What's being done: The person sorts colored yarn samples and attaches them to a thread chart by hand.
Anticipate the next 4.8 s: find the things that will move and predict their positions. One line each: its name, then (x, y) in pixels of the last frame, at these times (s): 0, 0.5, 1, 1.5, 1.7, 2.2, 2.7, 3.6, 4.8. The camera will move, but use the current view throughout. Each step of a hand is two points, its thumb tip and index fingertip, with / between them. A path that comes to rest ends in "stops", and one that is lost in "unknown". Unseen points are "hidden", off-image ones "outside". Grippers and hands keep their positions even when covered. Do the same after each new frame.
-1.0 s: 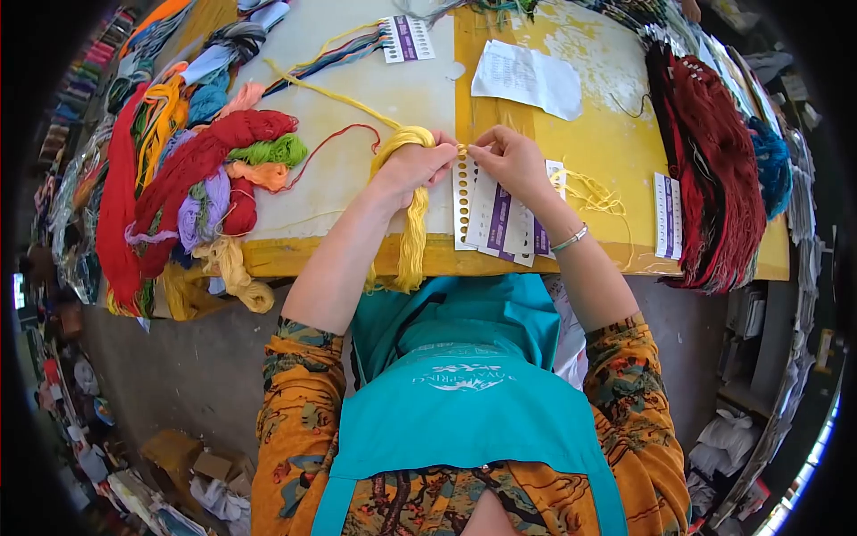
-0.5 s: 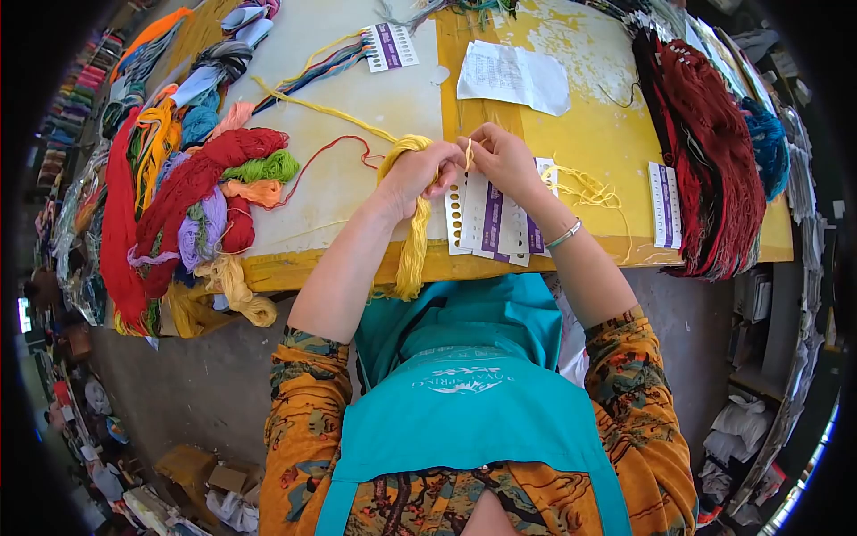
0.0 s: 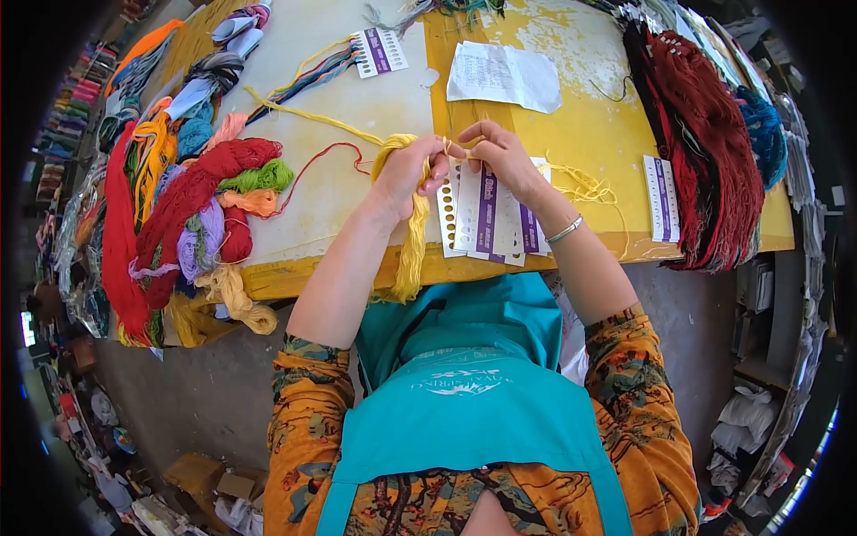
yellow yarn skein: (414, 208) (413, 212) (340, 231) (302, 218) (365, 217) (382, 238) (393, 244) (385, 238) (372, 237)
yellow yarn strand: (577, 186) (580, 187) (396, 142) (381, 144) (350, 141) stops
yellow yarn strand: hidden hidden hidden hidden hidden (416, 177) (413, 196) stops
left hand: (442, 140)/(461, 156) (452, 146)/(461, 163) (323, 117)/(312, 134) (277, 97)/(305, 94) (331, 128)/(391, 119) (371, 168)/(420, 162) (387, 181)/(432, 169) (413, 204)/(414, 169) (403, 208)/(410, 169)
right hand: (475, 152)/(464, 144) (456, 139)/(459, 141) (465, 143)/(461, 155) (459, 161)/(454, 157) (420, 162)/(419, 157) (435, 189)/(433, 190) (421, 210)/(421, 212) (435, 201)/(437, 206) (439, 199)/(435, 204)

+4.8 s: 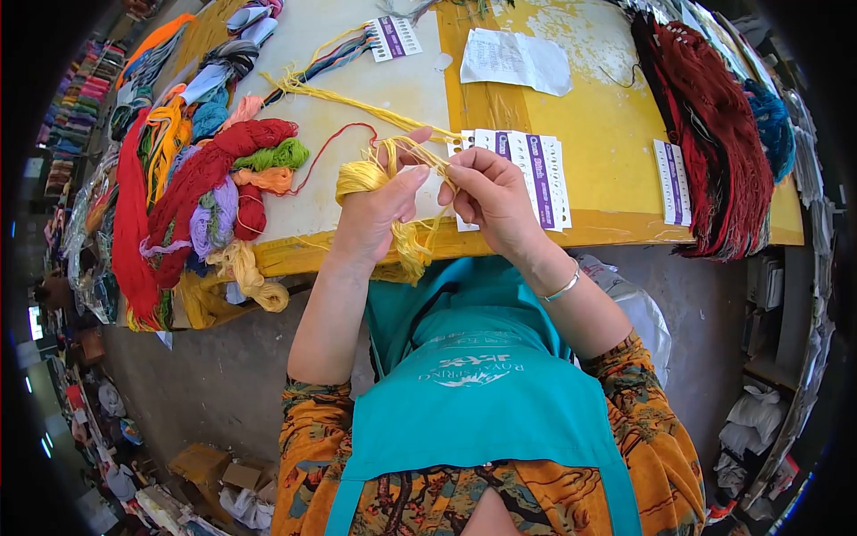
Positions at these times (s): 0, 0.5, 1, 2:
yellow yarn skein: (388, 201) (386, 200) (388, 197) (324, 250)
yellow yarn strand: (431, 158) (427, 160) (429, 162) (484, 160)
left hand: (420, 171)/(426, 138) (420, 166)/(419, 134) (419, 164)/(421, 134) (232, 213)/(230, 226)
right hand: (455, 165)/(451, 170) (450, 166)/(442, 170) (453, 165)/(443, 170) (562, 89)/(555, 101)

